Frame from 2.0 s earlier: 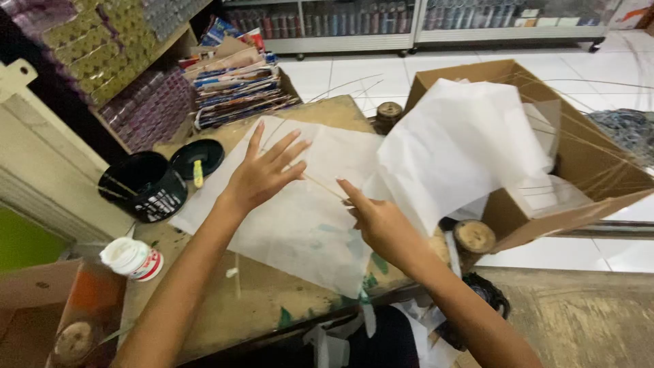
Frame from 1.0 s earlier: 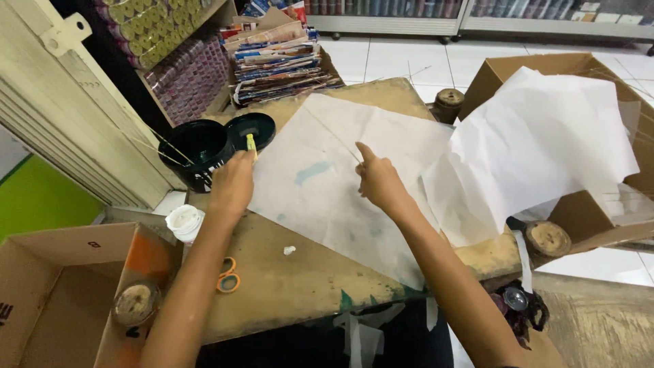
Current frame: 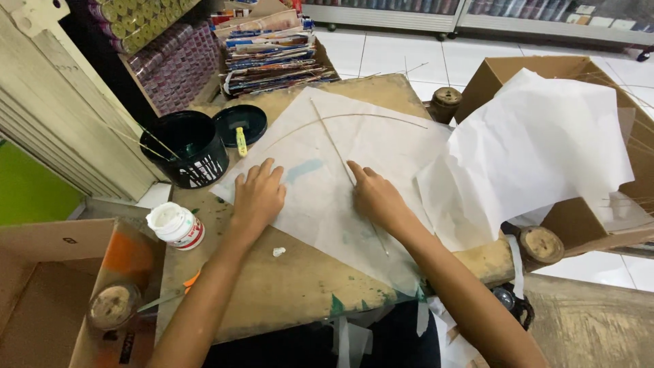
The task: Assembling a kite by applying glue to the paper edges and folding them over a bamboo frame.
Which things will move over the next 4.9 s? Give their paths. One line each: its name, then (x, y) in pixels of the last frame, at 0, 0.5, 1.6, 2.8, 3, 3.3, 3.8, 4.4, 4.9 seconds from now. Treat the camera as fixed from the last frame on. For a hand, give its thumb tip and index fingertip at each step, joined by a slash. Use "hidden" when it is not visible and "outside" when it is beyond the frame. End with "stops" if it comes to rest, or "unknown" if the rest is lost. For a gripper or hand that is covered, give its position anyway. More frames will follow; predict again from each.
bamboo kite frame: (345, 169) (349, 173) (359, 175) (359, 175) (359, 175) (359, 175) (359, 175) (359, 175) (361, 189)
diamond-shaped white kite paper: (332, 184) (336, 184) (359, 184) stops
large crumpled white paper: (523, 153) (523, 153) (646, 146) (623, 151) stops
left hand: (282, 187)/(280, 171) (297, 195)/(288, 177) (506, 167)/(501, 150) (410, 170)/(403, 156) (362, 190)/(356, 174) (363, 211)/(350, 190) (362, 219)/(351, 191) (355, 217)/(349, 188) (339, 218)/(332, 192)
right hand: (363, 191)/(350, 161) (366, 199)/(356, 168) (587, 168)/(622, 132) (467, 188)/(473, 150) (416, 211)/(411, 178) (402, 218)/(384, 187) (396, 226)/(379, 201) (400, 229)/(380, 194) (371, 231)/(364, 197)

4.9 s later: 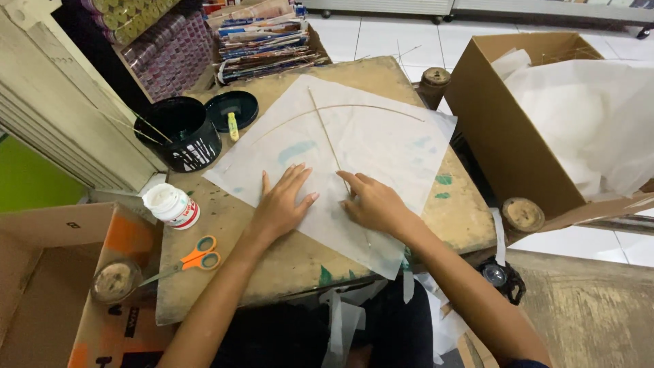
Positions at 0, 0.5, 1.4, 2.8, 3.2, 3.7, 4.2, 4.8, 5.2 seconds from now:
left hand: (317, 194)/(311, 170) (314, 193)/(310, 175) (313, 194)/(303, 170) (308, 196)/(301, 176) stops
right hand: (347, 206)/(340, 173) (358, 192)/(346, 167) (353, 213)/(344, 179) (359, 218)/(350, 185) (352, 205)/(342, 174) stops

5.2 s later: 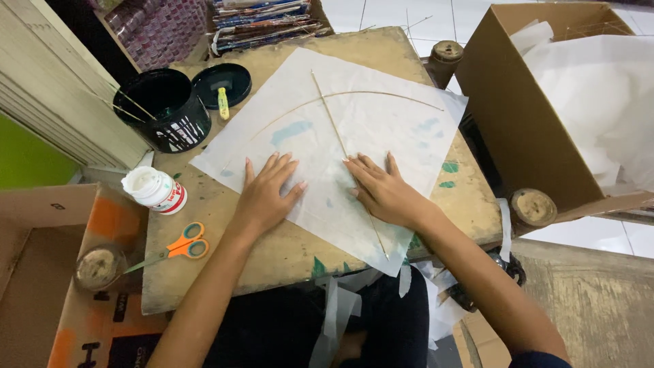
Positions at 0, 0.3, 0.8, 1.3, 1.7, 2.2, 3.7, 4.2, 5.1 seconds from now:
white glue jar with red label: (155, 191) (155, 191) (155, 191) (155, 191) (155, 191) (152, 181) (207, 148) (261, 158) (247, 153)
left hand: (304, 183)/(297, 163) (304, 186)/(296, 164) (304, 185)/(296, 163) (306, 183)/(300, 161) (279, 169)/(270, 143) (151, 183)/(140, 161) (213, 166)/(187, 133) (262, 176)/(247, 142) (249, 167)/(242, 138)
right hand: (354, 190)/(344, 160) (356, 191)/(345, 163) (355, 191)/(344, 163) (361, 190)/(349, 161) (312, 174)/(299, 139) (178, 181)/(148, 154) (232, 170)/(210, 139) (277, 164)/(261, 143) (278, 177)/(258, 160)

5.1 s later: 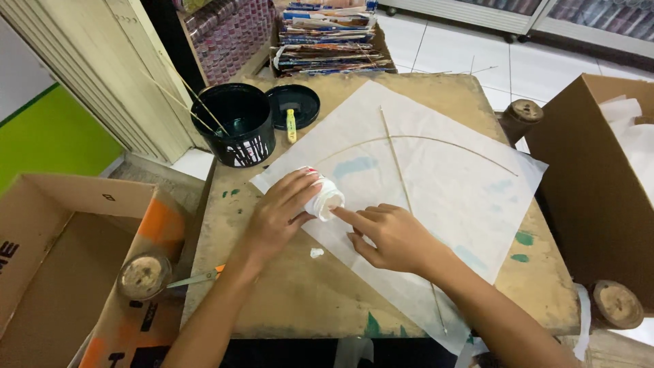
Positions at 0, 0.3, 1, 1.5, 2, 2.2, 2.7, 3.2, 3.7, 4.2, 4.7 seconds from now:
white glue jar with red label: (321, 196) (325, 199) (323, 198) (323, 197) (314, 197) (284, 200) (245, 211) (235, 212) stops
left hand: (322, 213)/(323, 183) (328, 214)/(333, 189) (321, 216)/(322, 183) (322, 216)/(319, 181) (315, 220)/(305, 179) (293, 224)/(273, 183) (255, 229)/(222, 188) (269, 222)/(268, 219) (391, 207)/(375, 224) (374, 206)/(368, 211) (370, 213)/(363, 214)
right hand: (354, 231)/(336, 210) (352, 233)/(335, 211) (349, 229)/(337, 215) (350, 226)/(337, 210) (351, 216)/(340, 182) (318, 227)/(302, 189) (280, 239)/(265, 202) (372, 246)/(365, 206) (426, 271)/(423, 221) (421, 248)/(414, 207) (417, 244)/(412, 201)

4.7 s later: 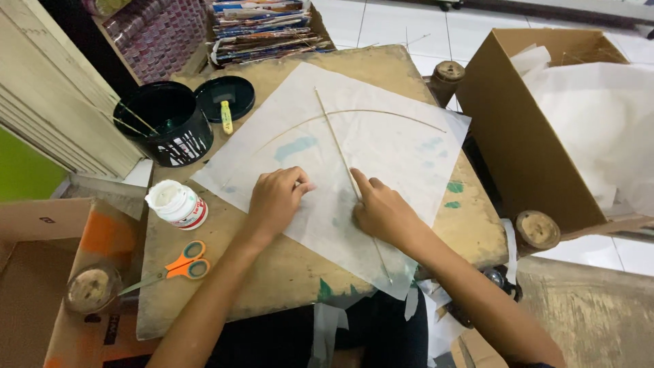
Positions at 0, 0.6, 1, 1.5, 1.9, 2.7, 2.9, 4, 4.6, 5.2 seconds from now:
bamboo kite frame: (349, 176) (352, 173) (358, 156) (353, 134) (348, 123) (335, 105) (333, 108) (330, 117) stops
left hand: (313, 186)/(307, 189) (331, 178)/(317, 191) (314, 171)/(311, 181) (314, 188)/(310, 183) (316, 188)/(313, 179) (312, 191)/(303, 171) (309, 188)/(298, 165) (308, 188)/(297, 166) (306, 187)/(293, 165) (308, 193)/(296, 171)
right hand: (363, 208)/(354, 170) (366, 211)/(360, 162) (365, 177)/(361, 127) (358, 146)/(363, 106) (349, 138)/(364, 105) (344, 170)/(313, 168) (346, 177)/(310, 170) (324, 194)/(314, 170) (322, 205)/(306, 177) (324, 191)/(315, 166)

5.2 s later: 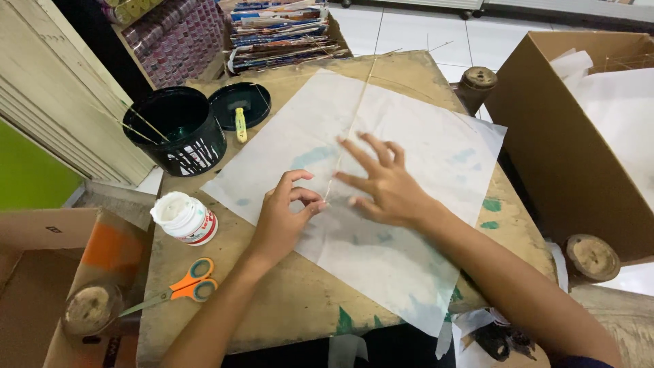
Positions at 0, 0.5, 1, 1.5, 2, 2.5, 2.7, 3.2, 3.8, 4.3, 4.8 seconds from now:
bamboo kite frame: (353, 125) (350, 126) (353, 128) (356, 126) (359, 132) (364, 126) (364, 125) (359, 128) (364, 135) (368, 139) (369, 145)
left hand: (327, 206)/(312, 180) (328, 206)/(315, 180) (330, 207)/(318, 180) (333, 209)/(318, 182) (335, 213)/(322, 187) (333, 214)/(321, 189) (333, 213)/(320, 189) (332, 216)/(321, 192) (345, 226)/(334, 200) (351, 235)/(341, 210) (355, 243)/(343, 219)
right hand: (345, 203)/(333, 175) (352, 188)/(343, 162) (356, 190)/(345, 162) (355, 184)/(346, 149) (356, 203)/(339, 167) (359, 203)/(341, 169) (354, 209)/(332, 181) (350, 211)/(333, 188) (371, 208)/(351, 184) (383, 193)/(366, 168) (384, 188)/(367, 160)

